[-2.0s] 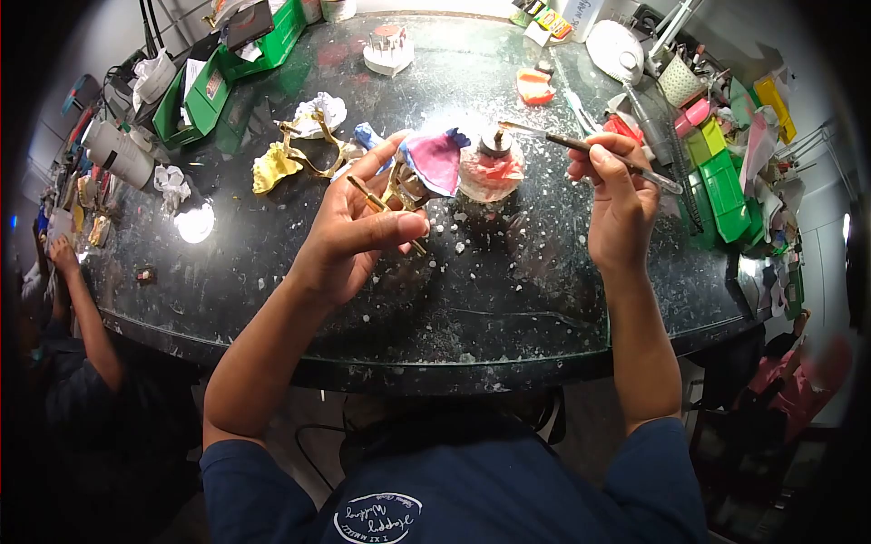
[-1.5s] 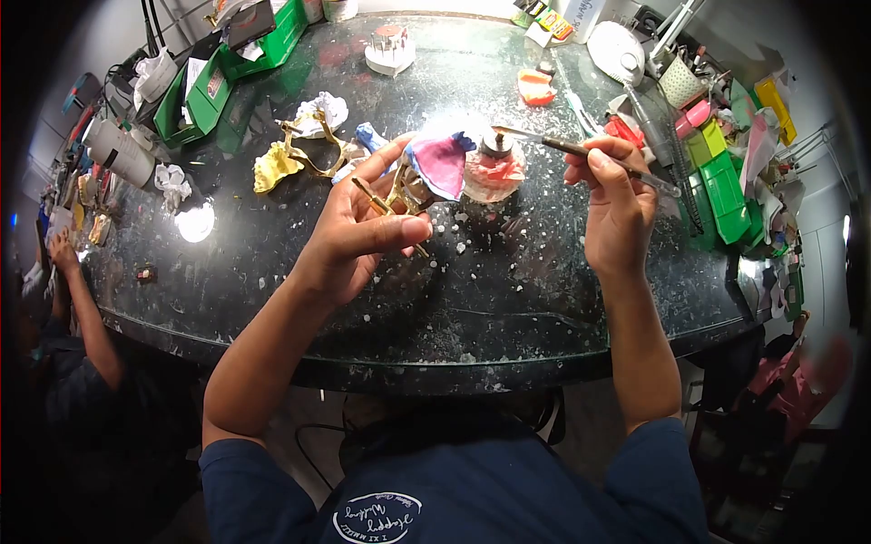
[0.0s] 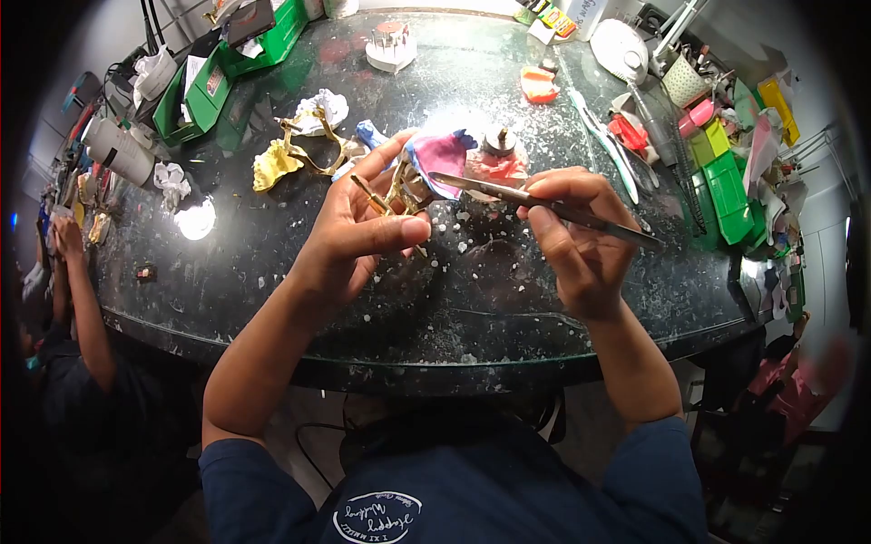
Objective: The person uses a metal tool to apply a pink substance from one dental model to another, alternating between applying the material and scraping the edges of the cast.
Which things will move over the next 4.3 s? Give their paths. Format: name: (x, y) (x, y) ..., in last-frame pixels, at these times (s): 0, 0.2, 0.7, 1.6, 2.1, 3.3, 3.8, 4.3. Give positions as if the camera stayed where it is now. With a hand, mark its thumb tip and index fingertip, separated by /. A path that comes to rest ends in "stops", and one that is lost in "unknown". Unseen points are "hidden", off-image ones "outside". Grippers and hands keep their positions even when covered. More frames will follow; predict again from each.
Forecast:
metal wax knife with dark handle: (547, 205) (577, 163) (568, 176) (569, 174) (576, 161) (587, 147) stops
left hand: (420, 229)/(419, 141) (413, 226)/(414, 139) (398, 207)/(405, 139) (399, 204)/(408, 135) (394, 205)/(409, 134) (373, 195)/(407, 133) (368, 184)/(408, 132) (370, 185)/(407, 132)
right hand: (540, 210)/(546, 188) (596, 170)/(590, 160) (588, 170)/(578, 166) (588, 170)/(578, 166) (601, 162)/(590, 156) (603, 152)/(596, 141) stops

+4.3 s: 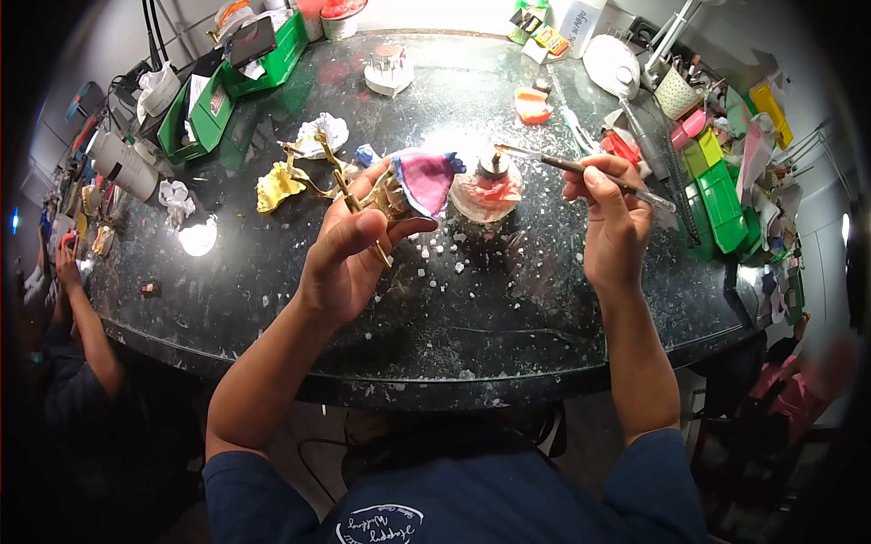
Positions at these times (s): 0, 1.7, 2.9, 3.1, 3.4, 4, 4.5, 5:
metal wax knife with dark handle: (578, 169) hidden (538, 225) (538, 228) stops
left hand: (372, 213)/(406, 158) (378, 218)/(407, 158) (395, 234)/(409, 163) (391, 234)/(408, 163) (376, 220)/(413, 160) (382, 225)/(411, 160) (365, 209)/(407, 158) (346, 194)/(404, 158)

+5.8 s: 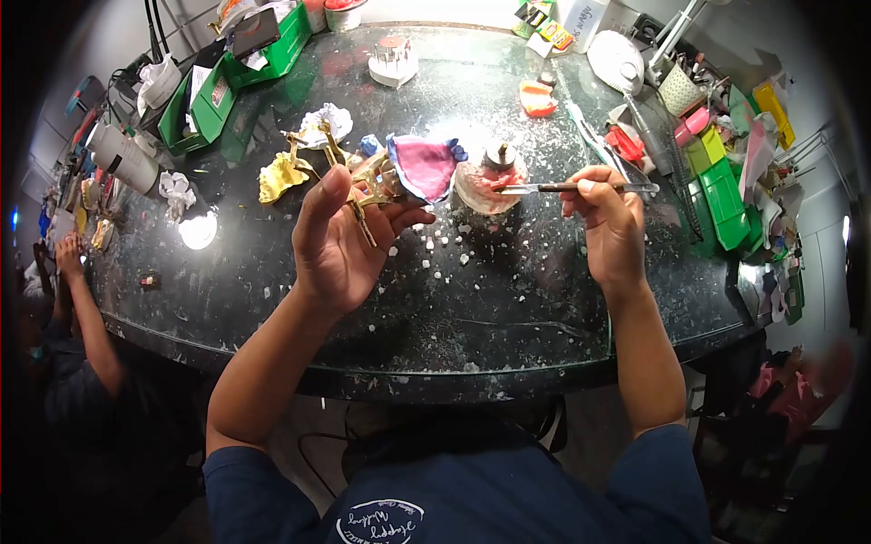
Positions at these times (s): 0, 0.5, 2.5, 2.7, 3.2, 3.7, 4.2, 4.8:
pink and blue dental cast on brass articulator: (412, 167) (415, 173) (418, 181) (417, 187) (421, 188) (427, 194) (420, 188) (422, 188)
metal wax knife with dark handle: (573, 188) hidden (587, 162) stops
left hand: (326, 166)/(399, 156) (318, 160)/(401, 159) (295, 156)/(411, 152) (298, 146)/(429, 155) (325, 163)/(435, 169) (391, 195)/(446, 199) (382, 174)/(434, 185) (384, 173)/(435, 185)

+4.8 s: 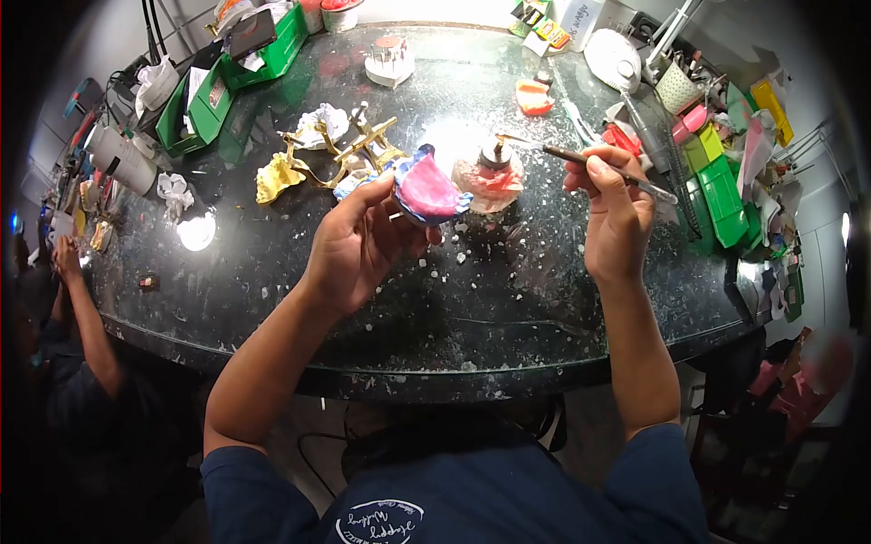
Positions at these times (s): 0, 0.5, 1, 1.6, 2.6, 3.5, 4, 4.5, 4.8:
pink and blue dental cast on brass articulator: (418, 186) (417, 186) (420, 187) (430, 193) (424, 192) (415, 190) (415, 193) (417, 195) (425, 211)
metal wax knife with dark handle: (582, 159) (583, 159) (583, 159) (534, 203) (531, 213) (539, 212) (532, 224) stops
left hand: (379, 172)/(431, 183) (380, 175)/(430, 183) (381, 180)/(433, 183) (390, 184)/(438, 194) (389, 182)/(438, 194) (382, 167)/(436, 192) (383, 167)/(435, 193) (382, 167)/(434, 200) (394, 170)/(443, 208)
right hand: (597, 161)/(588, 153) (599, 161)/(590, 153) (599, 161)/(590, 153) (546, 203)/(536, 189) (535, 217)/(531, 200) (545, 219)/(543, 198) (526, 234)/(531, 211) (525, 242)/(530, 220) (526, 235)/(533, 214)

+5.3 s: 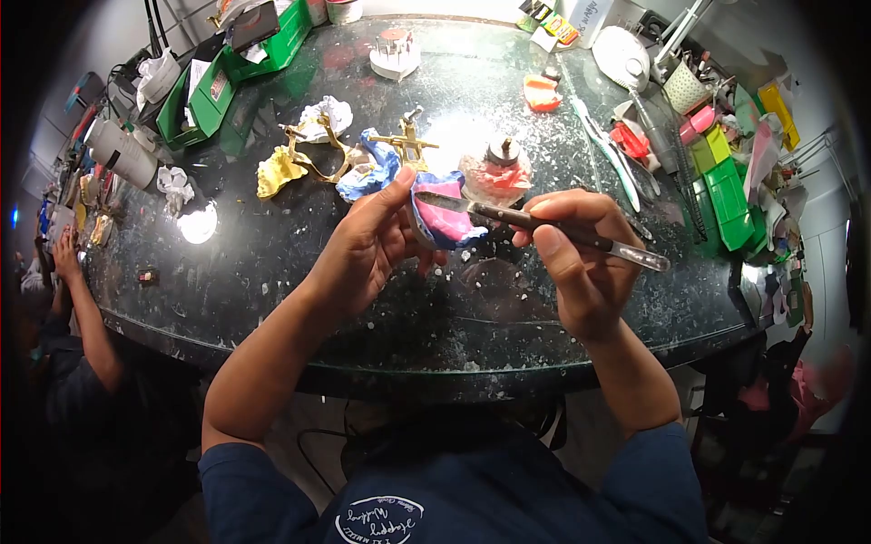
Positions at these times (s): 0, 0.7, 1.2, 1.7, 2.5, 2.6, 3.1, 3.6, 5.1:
metal wax knife with dark handle: (542, 226) (588, 163) (587, 166) (575, 187) (573, 185) (573, 185) (572, 185) (593, 163) (595, 161)
left hand: (399, 166)/(444, 206) (389, 158)/(440, 182) (393, 158)/(430, 178) (400, 164)/(433, 180) (400, 163)/(433, 182) (400, 165)/(432, 182) (391, 182)/(433, 179) (408, 177)/(423, 187) (409, 173)/(426, 194)
right hand: (539, 237)/(543, 214) (608, 167)/(597, 159) (606, 170)/(594, 161) (594, 184)/(582, 178) (592, 182)/(581, 177) (593, 183)/(582, 178) (592, 181)/(580, 177) (611, 168)/(600, 159) (610, 164)/(601, 155)

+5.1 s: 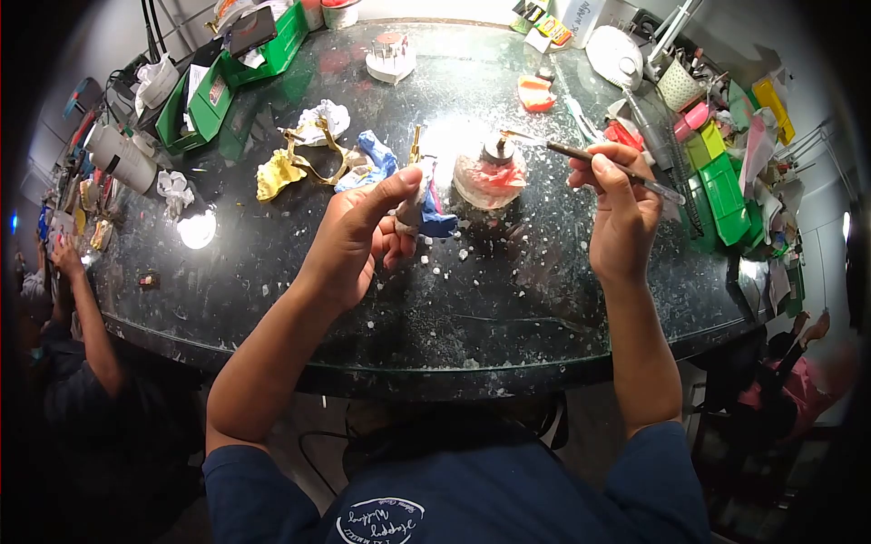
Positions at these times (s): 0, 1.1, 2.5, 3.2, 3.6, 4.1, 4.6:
metal wax knife with dark handle: (588, 158) (588, 158) (545, 237) (552, 247) (579, 173) (574, 179) (567, 177)
left hand: (406, 173)/(422, 193) (407, 174)/(424, 192) (408, 172)/(426, 196) (406, 169)/(430, 197) (407, 170)/(424, 188) (409, 174)/(425, 159) (415, 177)/(429, 156)
right hand: (603, 160)/(594, 151) (603, 161)/(594, 152) (532, 244)/(541, 221) (541, 251)/(546, 229) (597, 187)/(597, 176) (598, 176)/(587, 173) (588, 175)/(579, 171)

